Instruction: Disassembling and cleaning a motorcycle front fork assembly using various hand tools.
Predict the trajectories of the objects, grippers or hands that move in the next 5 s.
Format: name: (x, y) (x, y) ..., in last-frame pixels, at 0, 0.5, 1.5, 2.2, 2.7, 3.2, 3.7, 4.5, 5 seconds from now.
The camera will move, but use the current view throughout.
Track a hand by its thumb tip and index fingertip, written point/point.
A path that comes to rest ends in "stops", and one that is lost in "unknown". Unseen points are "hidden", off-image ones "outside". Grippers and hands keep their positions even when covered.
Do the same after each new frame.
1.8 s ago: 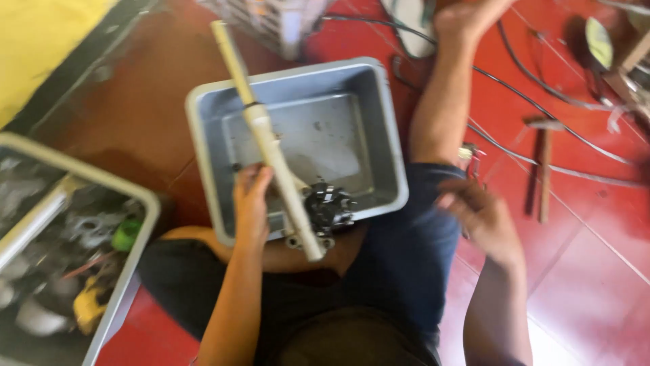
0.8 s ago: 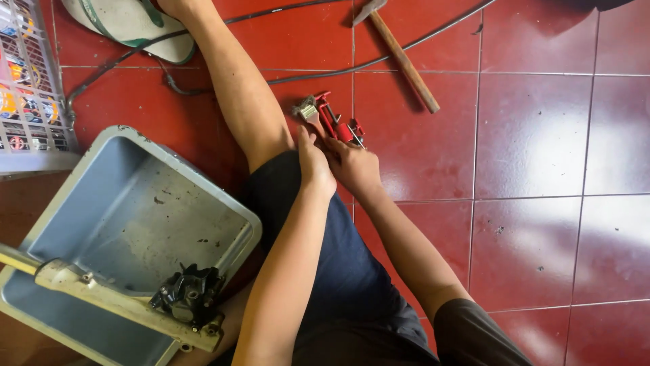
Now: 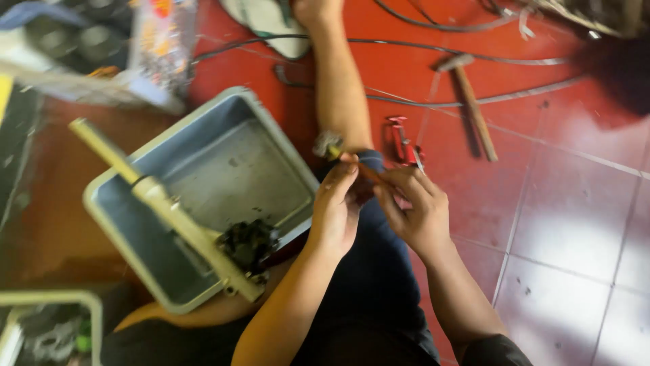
silver motorcycle fork leg with black brake caliper: (173, 211) (173, 211) (187, 243) (187, 253) (170, 262) (172, 239) (191, 236) (205, 232) (207, 233)
paintbrush with orange handle: (353, 163) (219, 221) (160, 195) (188, 195) (177, 199) (213, 190) (218, 189) (147, 293) (176, 219)
left hand: (355, 165)/(357, 159) (224, 212)/(225, 205) (183, 247)/(176, 248) (205, 257)/(177, 250) (188, 259)/(164, 253) (157, 237)/(164, 237) (202, 246)/(162, 223) (203, 246)/(171, 258) (208, 249)/(177, 257)
right hand: (377, 186)/(380, 177) (245, 228)/(229, 222) (215, 205)/(211, 216) (237, 221)/(222, 215) (209, 214)/(212, 221) (234, 198)/(222, 210) (241, 204)/(225, 210) (168, 282)/(171, 272) (176, 203)/(193, 204)

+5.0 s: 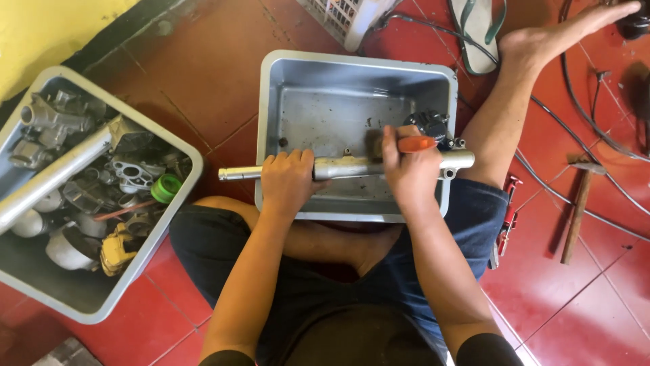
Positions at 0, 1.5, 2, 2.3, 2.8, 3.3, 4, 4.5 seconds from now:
silver motorcycle fork leg with black brake caliper: (345, 167) (346, 167) (341, 165) (341, 165) (342, 165) (342, 168) (325, 155) (330, 158)
paintbrush with orange handle: (398, 145) (316, 155) (364, 142) (402, 139) (397, 182) (383, 172) (369, 177) (349, 165)
left hand: (323, 179)/(305, 167) (281, 148)/(289, 144) (314, 150)/(306, 161) (312, 148)/(305, 164) (311, 150)/(305, 161) (344, 193)/(335, 188) (352, 164)/(317, 128) (305, 136)/(340, 130)
right hand: (388, 131)/(391, 141) (302, 164)/(328, 175) (349, 138)/(367, 155) (393, 132)/(402, 145) (379, 173)/(388, 179) (383, 172)/(377, 155) (351, 187)/(357, 159) (316, 176)/(329, 161)

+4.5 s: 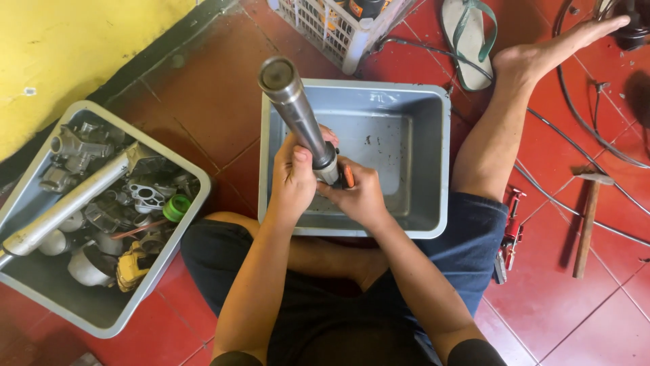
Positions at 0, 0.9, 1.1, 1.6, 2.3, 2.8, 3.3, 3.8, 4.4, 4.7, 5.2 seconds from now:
silver motorcycle fork leg with black brake caliper: (327, 169) (311, 168) (313, 165) (313, 161) (315, 158) (304, 163) (309, 159) (317, 147) (317, 143) (309, 128) (318, 131)
paintbrush with orange handle: (347, 175) (381, 171) (379, 174) (372, 170) (374, 165) (360, 175) (366, 166) (372, 159) (372, 164) (369, 161) (376, 158)
left hand: (299, 148)/(333, 142) (322, 140)/(322, 156) (324, 139)/(319, 162) (327, 136)/(322, 162) (330, 134)/(323, 145) (290, 131)/(282, 135) (330, 152)/(312, 137) (342, 147)/(315, 114) (340, 128)/(314, 113) (326, 109)/(291, 98) (295, 113)/(310, 108)
right hand: (317, 187)/(328, 172) (372, 153)/(360, 172) (360, 153)/(352, 167) (366, 146)/(356, 171) (361, 144)/(355, 172) (342, 167)/(345, 178) (348, 157)/(352, 172) (361, 143)/(358, 162) (361, 149)/(362, 169) (355, 153)/(361, 159) (372, 138)/(358, 146)

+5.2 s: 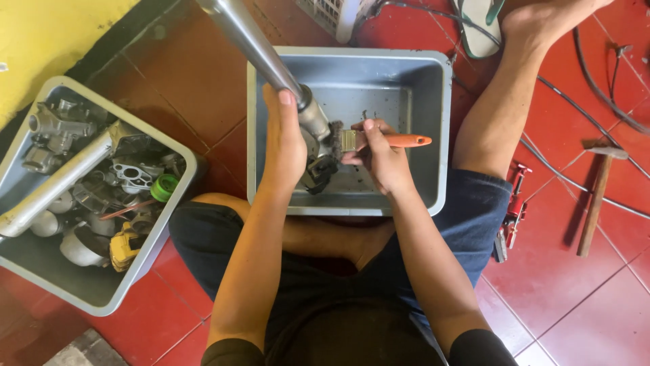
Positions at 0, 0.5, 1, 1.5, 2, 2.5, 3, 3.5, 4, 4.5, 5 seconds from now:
silver motorcycle fork leg with black brake caliper: (309, 112) (331, 132) (334, 160) (345, 167) (328, 157) (292, 157) (242, 155) (327, 181) (367, 172) (347, 145) (341, 148)
paintbrush with orange handle: (374, 140) (380, 162) (412, 154) (415, 159) (403, 171) (382, 154) (368, 162) (371, 166) stops
left hand: (282, 93)/(301, 87) (304, 129)/(335, 101) (290, 136)/(343, 126) (301, 129)/(348, 156) (287, 131)/(346, 153) (248, 144)/(297, 148) (188, 125)/(248, 144) (340, 116)/(365, 174) (398, 145)/(372, 184) (394, 121)/(362, 138) (384, 123)/(361, 137)
right hand: (371, 118)/(356, 127) (370, 137)/(353, 150) (403, 138)/(393, 146) (401, 144)/(387, 171) (393, 153)/(376, 171) (371, 152)/(378, 150) (370, 158)/(373, 146) (300, 268)/(293, 232) (303, 221)/(314, 227) (299, 161)/(308, 182) (299, 163)/(298, 169)

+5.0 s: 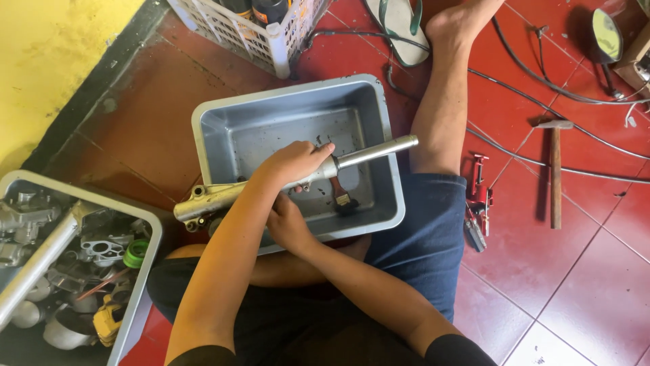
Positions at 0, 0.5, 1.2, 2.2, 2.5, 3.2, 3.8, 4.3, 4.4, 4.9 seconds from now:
silver motorcycle fork leg with black brake caliper: (303, 177) (300, 178) (302, 171) (302, 171) (302, 171) (302, 171) (312, 161) (327, 147) (314, 147) (285, 171)
small red-handled screwdriver: hidden hidden hidden (484, 222) (488, 221) (460, 214) (363, 178) (392, 176) (397, 184) (333, 200)
left hand: (329, 149)/(315, 164) (323, 158)/(310, 150) (496, 190)/(505, 196) (480, 199)/(481, 211) (485, 202)/(484, 212) (469, 209)/(467, 198) (330, 171)/(314, 151) (329, 150)/(319, 147) (332, 146)/(320, 143) (305, 167)/(290, 173)
right hand: (258, 202)/(260, 208) (275, 217)/(276, 209) (520, 232)/(515, 227) (490, 234)/(492, 230) (494, 234)/(497, 230) (460, 223)/(452, 213) (368, 166)/(352, 170) (397, 187)/(385, 176) (399, 198)/(390, 183) (343, 210)/(329, 195)

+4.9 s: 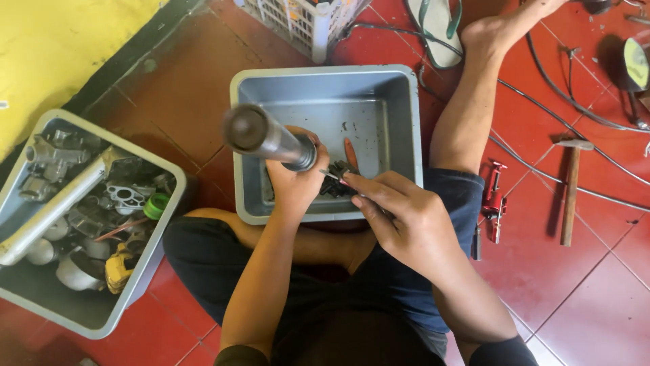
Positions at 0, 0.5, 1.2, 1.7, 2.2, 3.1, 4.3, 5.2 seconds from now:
silver motorcycle fork leg with black brake caliper: (299, 153) (294, 154) (303, 151) (304, 148) (306, 146) (318, 158) (307, 164) (319, 160)
small red-handled screwdriver: (347, 184) (328, 174) (332, 170) (329, 168) (325, 172) (336, 176) (323, 182) (337, 175)
left hand: (320, 150)/(305, 154) (310, 156)/(302, 149) (316, 152)/(310, 142) (317, 147)/(310, 139) (327, 146)/(316, 140) (332, 175)/(333, 146) (320, 179)/(317, 151) (339, 173)/(326, 145)
right hand: (356, 195)/(344, 178) (334, 182)/(321, 168) (339, 179)/(327, 163) (336, 180)/(327, 162) (325, 186)/(323, 167) (342, 177)/(331, 187) (330, 184)/(320, 197) (346, 177)/(332, 195)

